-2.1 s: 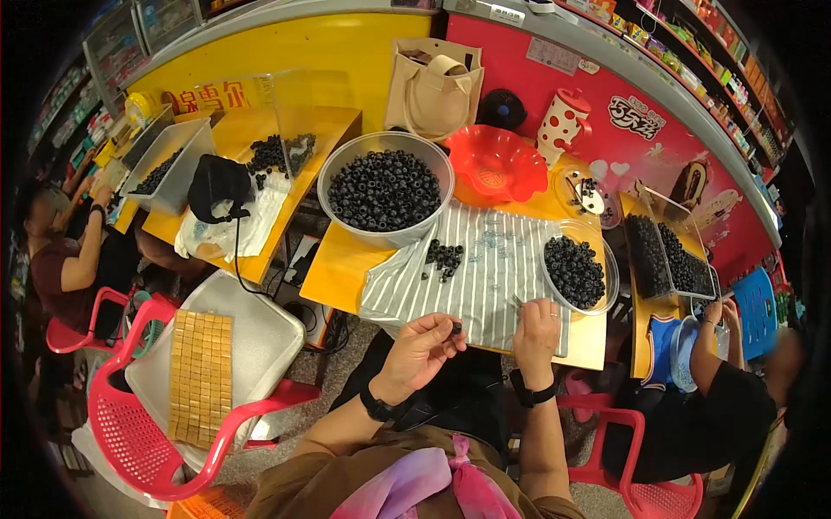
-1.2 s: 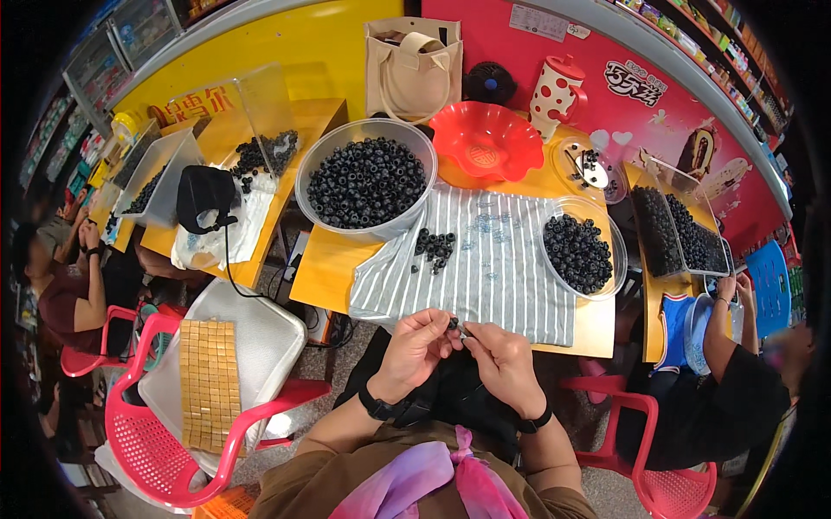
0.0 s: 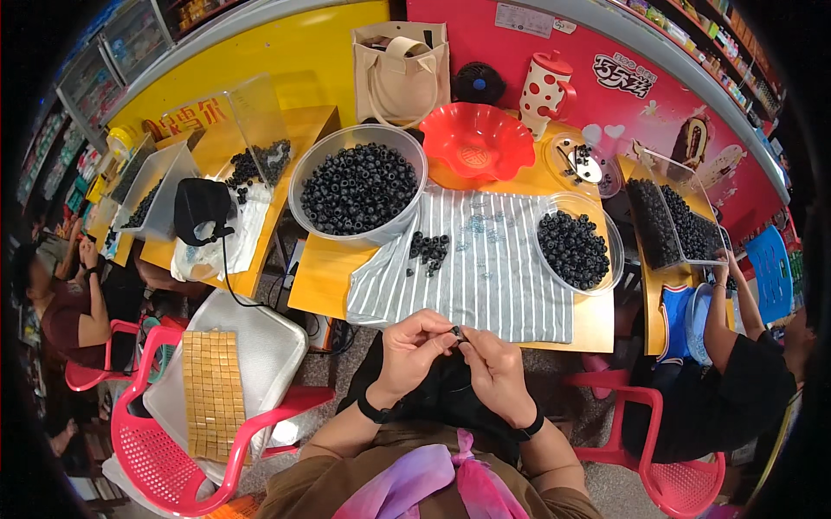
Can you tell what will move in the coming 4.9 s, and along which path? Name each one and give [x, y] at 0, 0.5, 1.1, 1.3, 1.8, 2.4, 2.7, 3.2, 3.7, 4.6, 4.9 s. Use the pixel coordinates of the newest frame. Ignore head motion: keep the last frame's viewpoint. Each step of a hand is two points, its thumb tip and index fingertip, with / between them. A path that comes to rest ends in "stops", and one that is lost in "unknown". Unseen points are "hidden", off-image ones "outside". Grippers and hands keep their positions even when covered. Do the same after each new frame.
blue-handled thread snips: [465, 339] [490, 324] [519, 306] stops
small black plastic part: [457, 332] [457, 336] [453, 335] [459, 342] [458, 347] [458, 344] [462, 350] [464, 358] [486, 258] [532, 152] hidden
left hand: [452, 337]/[451, 328] [453, 343]/[457, 330] [453, 345]/[452, 327] [456, 351]/[454, 335] [458, 356]/[451, 345] [458, 351]/[458, 336] [459, 357]/[459, 339] [459, 366]/[468, 347] [445, 339]/[445, 313] [433, 336]/[435, 319] [443, 329]/[447, 314]
right hand: [467, 346]/[463, 331] [466, 350]/[463, 334] [486, 327]/[484, 308] [469, 344]/[464, 333] [464, 347]/[465, 347] [469, 347]/[465, 341] [470, 353]/[469, 346] [471, 361]/[470, 336] [493, 260]/[491, 252] [539, 144]/[538, 144] [586, 243]/[582, 229]

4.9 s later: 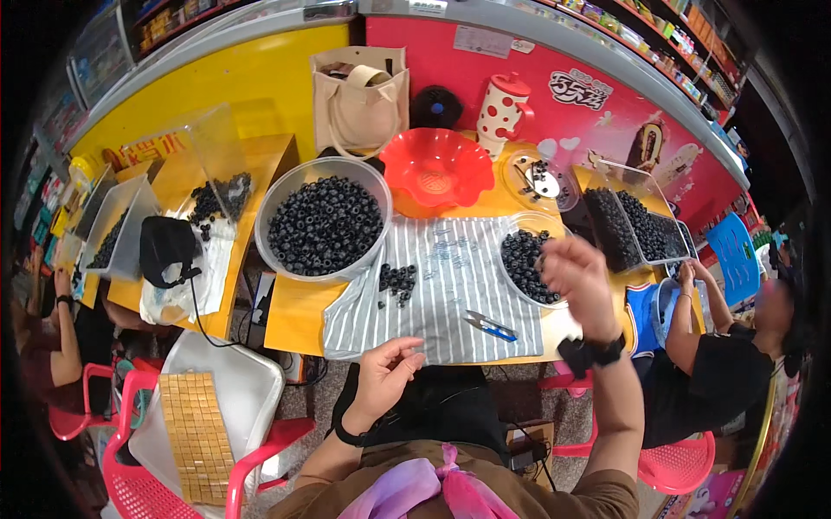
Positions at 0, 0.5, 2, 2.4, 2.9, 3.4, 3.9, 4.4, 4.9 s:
small black plastic part: hidden hidden hidden hidden hidden hidden [415, 295] [421, 312] [419, 346]
left hand: [420, 357]/[422, 341] [433, 348]/[437, 341] [407, 318]/[412, 313] [414, 327]/[419, 321] [418, 333]/[423, 331] [416, 334]/[422, 334] [416, 340]/[424, 335] [398, 331]/[404, 316] [407, 352]/[415, 338]
right hand: [551, 263]/[546, 250] [540, 286]/[544, 274] [498, 345]/[496, 344] [470, 335]/[472, 331] [450, 324]/[453, 318] [410, 307]/[411, 296] [420, 293]/[420, 285] [425, 320]/[421, 309] [423, 355]/[419, 339]

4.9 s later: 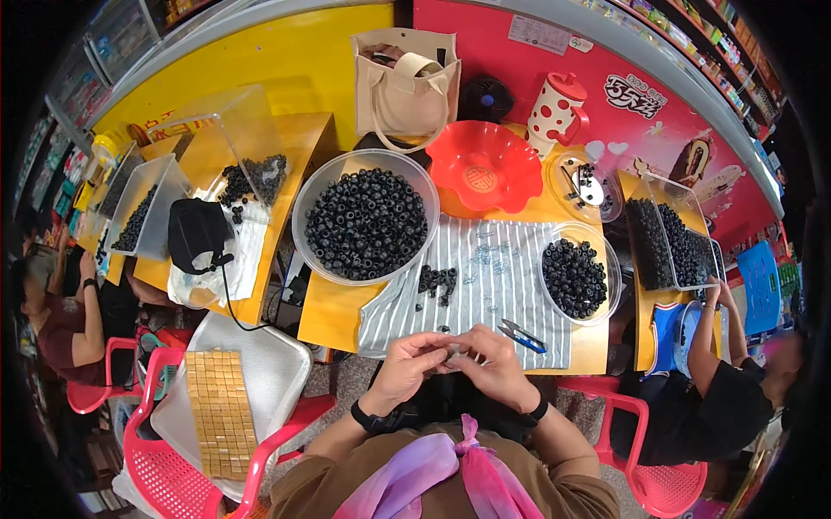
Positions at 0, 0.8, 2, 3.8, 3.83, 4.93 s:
small black plastic part: [453, 349] [450, 339] [456, 333] [463, 364] [462, 363] [462, 339]
left hand: [440, 353]/[450, 340] [443, 339]/[454, 326] [458, 341]/[466, 314] [458, 364]/[470, 358] [456, 363]/[468, 357] [448, 339]/[459, 332]
right hand: [456, 359]/[454, 344] [495, 327]/[497, 323] [489, 342]/[494, 339] [471, 372]/[476, 368] [469, 371]/[474, 368] [471, 343]/[472, 339]

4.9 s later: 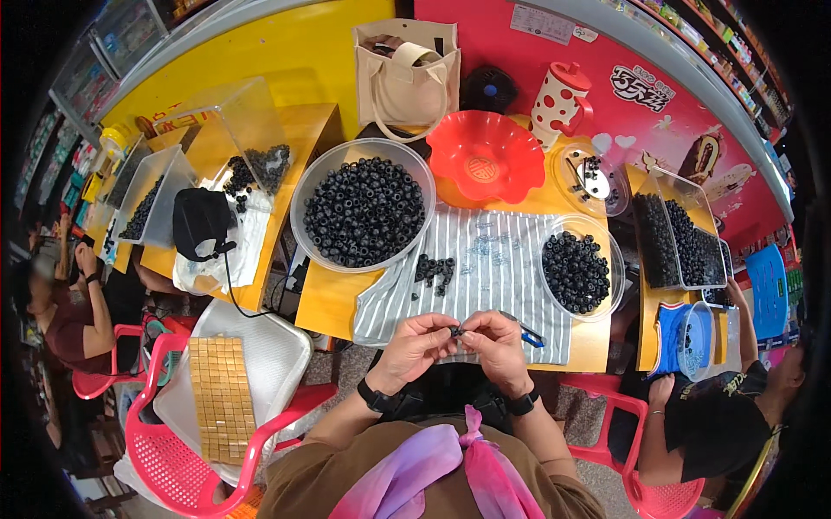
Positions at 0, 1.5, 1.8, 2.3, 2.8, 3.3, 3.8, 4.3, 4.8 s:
small black plastic part: hidden hidden hidden hidden hidden hidden hidden [456, 321] [451, 343]
left hand: [443, 330]/[453, 323] [450, 343]/[459, 314] [450, 343]/[460, 317] [445, 333]/[460, 313] [449, 331]/[460, 318] [450, 337]/[457, 336] [448, 334]/[457, 333] [444, 324]/[461, 313] [448, 348]/[456, 338]
right hand: [465, 335]/[466, 331] [457, 354]/[449, 346] [454, 352]/[447, 343] [550, 304]/[553, 295] [560, 286]/[561, 273] [449, 298]/[447, 288] [462, 272]/[459, 260] [462, 327]/[462, 317] [485, 346]/[487, 339]

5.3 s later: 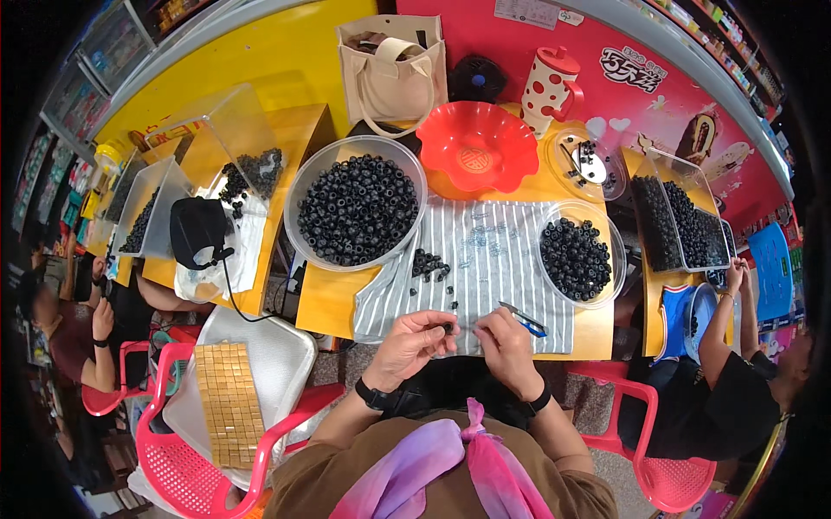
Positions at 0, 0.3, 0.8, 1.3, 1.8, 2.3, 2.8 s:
small black plastic part: [448, 328] [452, 333] [452, 352] [446, 336] [442, 325] stops
left hand: [441, 333]/[453, 318] [444, 337]/[453, 324] [449, 357]/[458, 347] [440, 345]/[447, 333] [433, 328]/[440, 313] stops
right hand: [480, 331]/[483, 330] [463, 340]/[465, 335] [453, 357]/[464, 354] [466, 331]/[474, 326] [464, 308]/[467, 306] [459, 312]/[466, 310] [456, 308]/[465, 306]

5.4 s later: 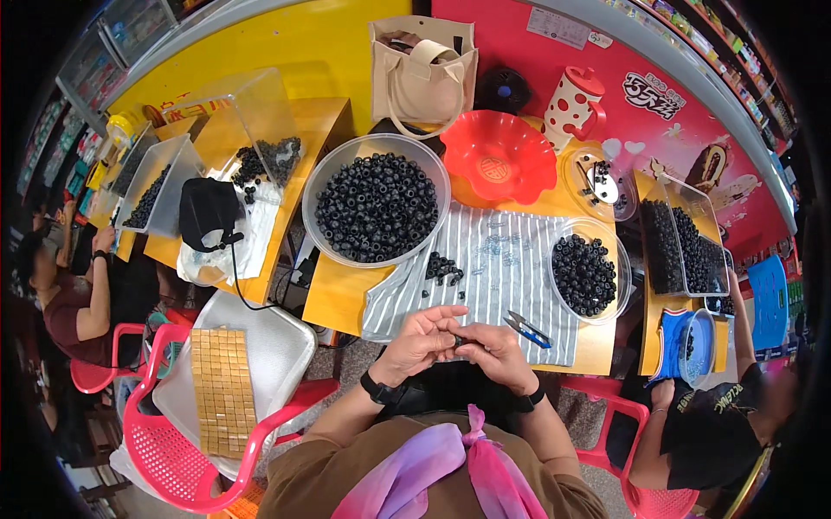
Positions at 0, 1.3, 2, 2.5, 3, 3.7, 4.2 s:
small black plastic part: [460, 340] hidden hidden hidden hidden [464, 319] [464, 322]
left hand: [452, 336]/[465, 309] [458, 335]/[473, 310] [456, 344]/[476, 319] [461, 338]/[481, 316] [459, 336]/[472, 317] [453, 314]/[466, 307] [452, 313]/[468, 311]
right hand: [460, 350]/[455, 331] [474, 347]/[468, 335] [473, 358]/[474, 351] [476, 352]/[477, 348] [480, 343]/[473, 331] [484, 330]/[486, 322] [473, 335]/[478, 317]

